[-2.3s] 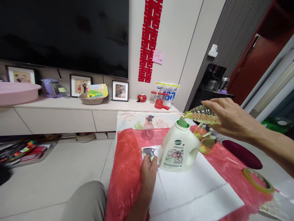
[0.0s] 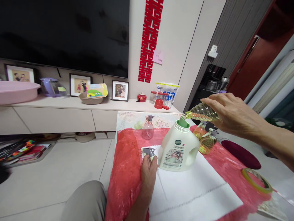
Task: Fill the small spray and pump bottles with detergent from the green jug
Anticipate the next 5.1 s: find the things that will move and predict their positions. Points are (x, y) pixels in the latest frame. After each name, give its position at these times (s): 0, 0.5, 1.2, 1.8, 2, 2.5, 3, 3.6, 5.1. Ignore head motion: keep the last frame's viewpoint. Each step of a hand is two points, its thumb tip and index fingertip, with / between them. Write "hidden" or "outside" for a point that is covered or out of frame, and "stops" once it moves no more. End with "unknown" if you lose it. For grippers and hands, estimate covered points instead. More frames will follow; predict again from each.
yellow ribbed spray bottle: (204, 112) (203, 112) (201, 111) (199, 111) (198, 110) (208, 119) (205, 203) (193, 200) (181, 199)
gray trigger spray head: (149, 152) (149, 152) (148, 152) (149, 152) (148, 152) (148, 153) (137, 152) (159, 163) (147, 168)
left hand: (157, 155)/(154, 157) (156, 156)/(154, 157) (156, 155)/(154, 156) (156, 155)/(153, 156) (157, 155)/(154, 157) (156, 155)/(154, 157) (145, 150)/(143, 153) (169, 170)/(167, 164) (159, 177)/(154, 167)
right hand: (211, 115)/(202, 101) (214, 112)/(202, 100) (213, 111)/(199, 101) (208, 108)/(196, 101) (206, 109)/(194, 102) (210, 126)/(207, 107) (205, 215)/(202, 181) (191, 211)/(195, 178) (193, 214)/(194, 178)

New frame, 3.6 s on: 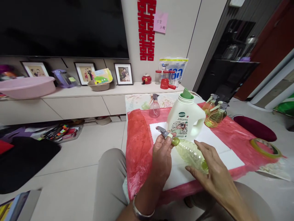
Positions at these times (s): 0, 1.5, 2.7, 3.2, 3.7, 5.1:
yellow ribbed spray bottle: (191, 154) (181, 155) hidden hidden hidden (166, 109)
gray trigger spray head: (164, 132) (153, 136) hidden hidden (168, 95) (168, 95)
yellow ribbed spray bottle: (214, 118) (214, 118) (214, 118) (215, 118) (219, 121) hidden
gray trigger spray head: (222, 106) (222, 106) (222, 106) (223, 106) (230, 107) (198, 149)
left hand: (171, 136)/(170, 133) (162, 141)/(159, 135) unknown
right hand: (191, 165)/(196, 142) (192, 167)/(196, 144) (223, 134)/(222, 131) (213, 119)/(221, 115) (214, 119)/(220, 118) unknown

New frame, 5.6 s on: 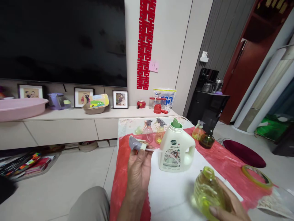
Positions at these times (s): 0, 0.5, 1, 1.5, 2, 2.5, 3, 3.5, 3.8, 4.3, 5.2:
yellow ribbed spray bottle: hidden (210, 132) (194, 122) (192, 120) (191, 118) (192, 117) (193, 115) (193, 115) (192, 114) (192, 113) (190, 112)
gray trigger spray head: (137, 145) (150, 152) stops
left hand: (145, 148)/(141, 144) (155, 159)/(153, 153) stops

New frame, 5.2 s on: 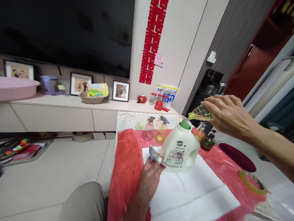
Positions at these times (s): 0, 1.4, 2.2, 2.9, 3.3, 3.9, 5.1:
yellow ribbed spray bottle: (203, 114) (206, 120) (205, 194) (178, 172) (178, 174) (180, 172) (179, 172)
right hand: (210, 113)/(203, 104) (207, 125)/(205, 110) (204, 205)/(200, 175) (177, 185)/(176, 157) (179, 171)/(178, 158) (194, 175)/(195, 173) (189, 180)/(189, 157)

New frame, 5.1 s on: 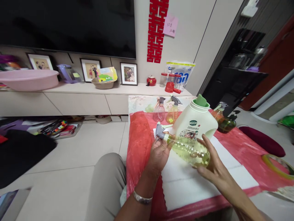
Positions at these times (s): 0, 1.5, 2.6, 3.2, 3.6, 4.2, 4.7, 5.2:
yellow ribbed spray bottle: (191, 150) (171, 117) (167, 119) stops
gray trigger spray head: (160, 132) (170, 101) (168, 103) stops
dark green round bottle: (226, 125) (226, 125) (226, 123) (243, 132) (224, 186) (202, 197) (198, 187) (237, 164)
black pump head with tube: (235, 115) (235, 115) (234, 116) (263, 117) (243, 156) (228, 177) (218, 161) (163, 133)
left hand: (168, 140)/(165, 133) (173, 110)/(172, 106) (168, 147)/(164, 142) (169, 147)/(166, 143) (209, 166)/(212, 156) (228, 203)/(215, 169) (229, 183)/(206, 153) (166, 133)/(162, 128)
right hand: (201, 158)/(203, 137) (230, 153)/(222, 143) (219, 122)/(237, 121) (236, 132)/(247, 123) (243, 208)/(213, 154) outside/(190, 162) (210, 206)/(192, 161) (239, 172)/(237, 143)

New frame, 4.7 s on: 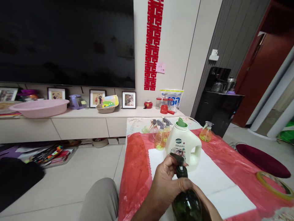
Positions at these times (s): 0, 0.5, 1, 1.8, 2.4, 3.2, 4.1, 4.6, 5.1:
dark green round bottle: (187, 204) (217, 177) (207, 127) (196, 120) (195, 119) (194, 118) (195, 117) stops
black pump head with tube: (180, 164) (153, 151) (156, 156) stops
left hand: (196, 186)/(184, 165) (156, 151)/(154, 147) (158, 157)/(157, 153) stops
right hand: outside/(183, 180) (219, 185)/(219, 158) (203, 135)/(205, 113) (196, 127)/(192, 109) (196, 126)/(190, 109) (196, 125)/(190, 109) (199, 122)/(191, 107) (200, 121)/(191, 107) (201, 120)/(191, 106)

